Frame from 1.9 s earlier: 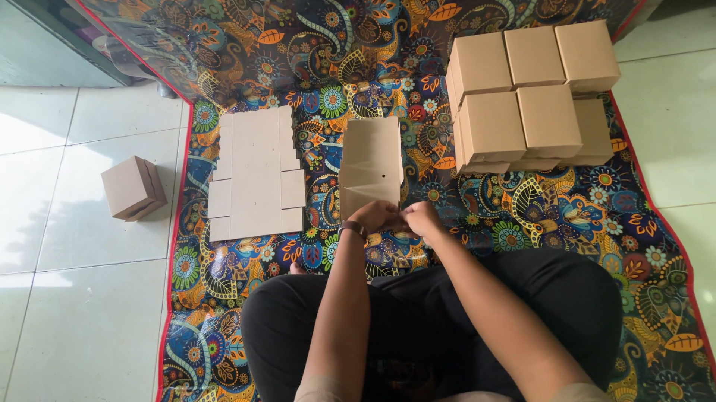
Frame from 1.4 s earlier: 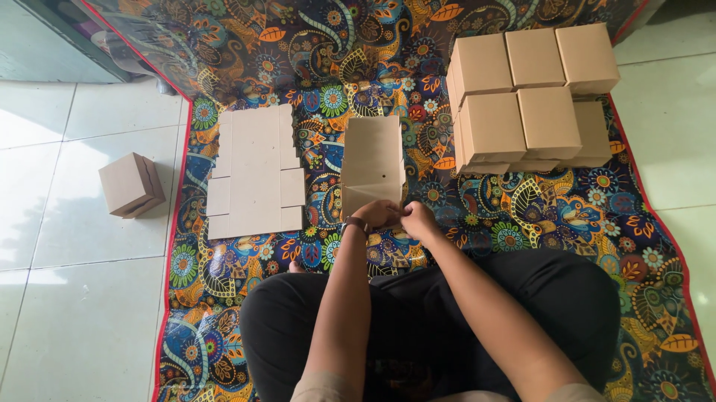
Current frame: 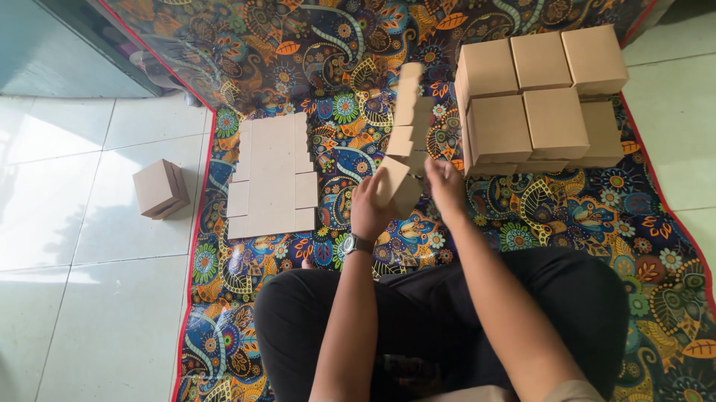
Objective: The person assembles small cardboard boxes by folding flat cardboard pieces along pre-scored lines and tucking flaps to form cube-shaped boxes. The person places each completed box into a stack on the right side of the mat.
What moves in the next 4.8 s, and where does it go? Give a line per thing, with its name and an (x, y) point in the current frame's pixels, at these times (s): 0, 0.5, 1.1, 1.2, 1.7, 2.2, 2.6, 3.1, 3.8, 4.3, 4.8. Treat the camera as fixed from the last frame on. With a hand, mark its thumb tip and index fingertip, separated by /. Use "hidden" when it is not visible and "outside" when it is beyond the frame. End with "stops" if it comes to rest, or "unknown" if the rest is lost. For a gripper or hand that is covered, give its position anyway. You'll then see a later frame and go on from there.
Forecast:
partly folded brown cardboard box: (403, 156) (427, 161) (422, 161) (421, 161) (425, 177) (429, 178) (430, 182) (430, 171) (432, 184) (437, 194) (439, 192)
left hand: (394, 198)/(384, 168) (414, 206)/(398, 180) (395, 180)/(379, 176) (389, 178)/(376, 177) (376, 174)/(379, 179) (381, 176)/(385, 179) (381, 176)/(386, 181) (385, 178)/(386, 182) (394, 176)/(392, 182) (399, 181)/(395, 168) (394, 182)/(394, 168)
right hand: (428, 158)/(430, 167) (426, 162)/(429, 155) (393, 168)/(395, 170) (387, 171)/(388, 173) (380, 165)/(391, 177) (391, 176)/(398, 173) (387, 178)/(392, 180) (394, 182)/(396, 184) (401, 196)/(419, 192) (407, 195)/(406, 203) (401, 195)/(402, 190)

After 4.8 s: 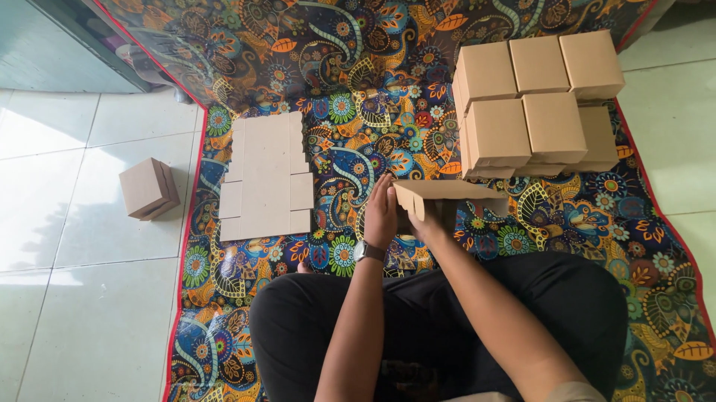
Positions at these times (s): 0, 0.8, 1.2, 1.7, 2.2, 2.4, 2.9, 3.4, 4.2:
partly folded brown cardboard box: (436, 199) (439, 199) (439, 199) (396, 201) (384, 184) (381, 178) (360, 210) (363, 203) (365, 200)
left hand: (391, 188)/(391, 174) (400, 198)/(393, 170) (393, 195)/(390, 176) (376, 208)/(374, 199) (379, 204)/(373, 209) (398, 190)/(391, 198) (359, 185)/(361, 187) (375, 206)/(383, 192) (382, 206)/(384, 195)
right hand: (397, 200)/(398, 195) (391, 193)/(396, 193) (401, 194)/(406, 188) (390, 196)/(392, 194) (409, 182)/(438, 156) (405, 193)/(425, 161) (404, 216)/(395, 194) (401, 187)/(401, 171) (403, 181)/(404, 180)

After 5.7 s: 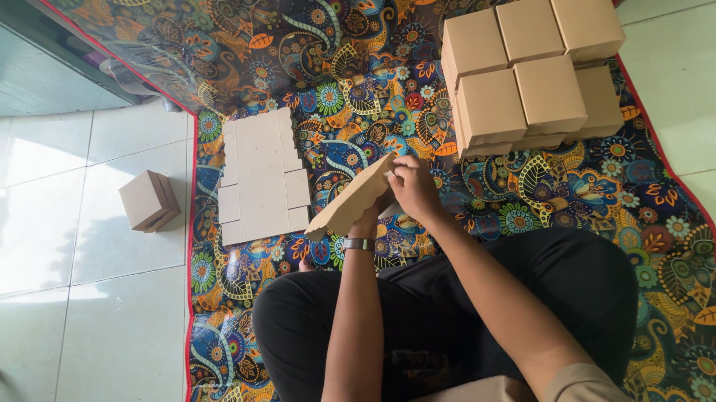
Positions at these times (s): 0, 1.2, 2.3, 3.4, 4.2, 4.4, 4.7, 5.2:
partly folded brown cardboard box: (358, 197) (349, 207) (381, 163) (388, 181) (390, 180) (391, 181) (391, 180) (396, 177)
left hand: (373, 197)/(370, 184) (382, 194)/(377, 186) (349, 172)/(334, 157) (370, 176)/(369, 166) (373, 170)/(375, 172) (375, 170)/(377, 172) (379, 173)/(381, 175) (388, 176)/(390, 169)
right hand: (392, 175)/(396, 179) (382, 186)/(375, 177) (408, 164)/(411, 159) (389, 168)/(390, 167) (388, 171)/(388, 174) stops

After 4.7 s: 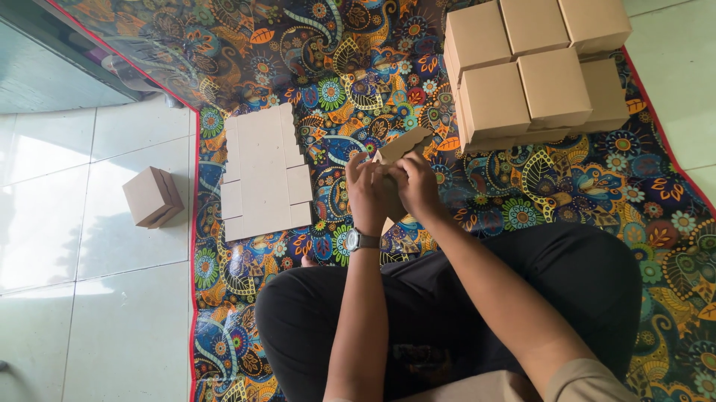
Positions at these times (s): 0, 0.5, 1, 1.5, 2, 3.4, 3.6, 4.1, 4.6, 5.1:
partly folded brown cardboard box: (394, 176) (399, 173) (410, 176) (408, 174) (412, 168) (386, 184) stops
left hand: (382, 169)/(383, 171) (391, 172)/(393, 165) (386, 165)/(382, 158) (386, 167)/(380, 152) (384, 170)/(377, 152) (378, 164)/(374, 164) (375, 169)/(374, 163) (386, 171)/(381, 167) stops
right hand: (389, 167)/(395, 171) (393, 164)/(397, 169) (391, 165)/(390, 159) (392, 159)/(388, 163) (389, 165)/(386, 166) (392, 165)/(389, 151) (389, 164)/(389, 156) (394, 162)/(396, 161) stops

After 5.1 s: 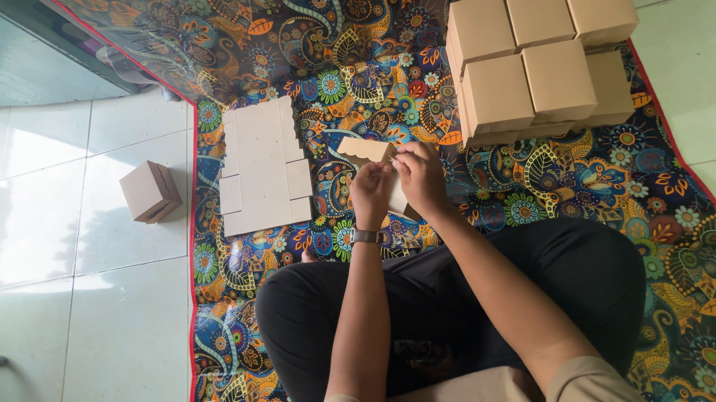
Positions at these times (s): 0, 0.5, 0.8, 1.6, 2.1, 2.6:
partly folded brown cardboard box: (389, 180) (380, 180) (382, 183) (379, 184) (384, 192) (388, 195)
left hand: (388, 168)/(387, 167) (380, 165)/(383, 163) (382, 163)/(386, 164) (382, 170)/(389, 174) (379, 169)/(386, 170) (367, 162)/(374, 163)
right hand: (395, 159)/(397, 162) (392, 158)/(393, 158) (389, 159)/(391, 159) (382, 172)/(390, 167) (381, 184)/(386, 162) (378, 178)/(385, 155)

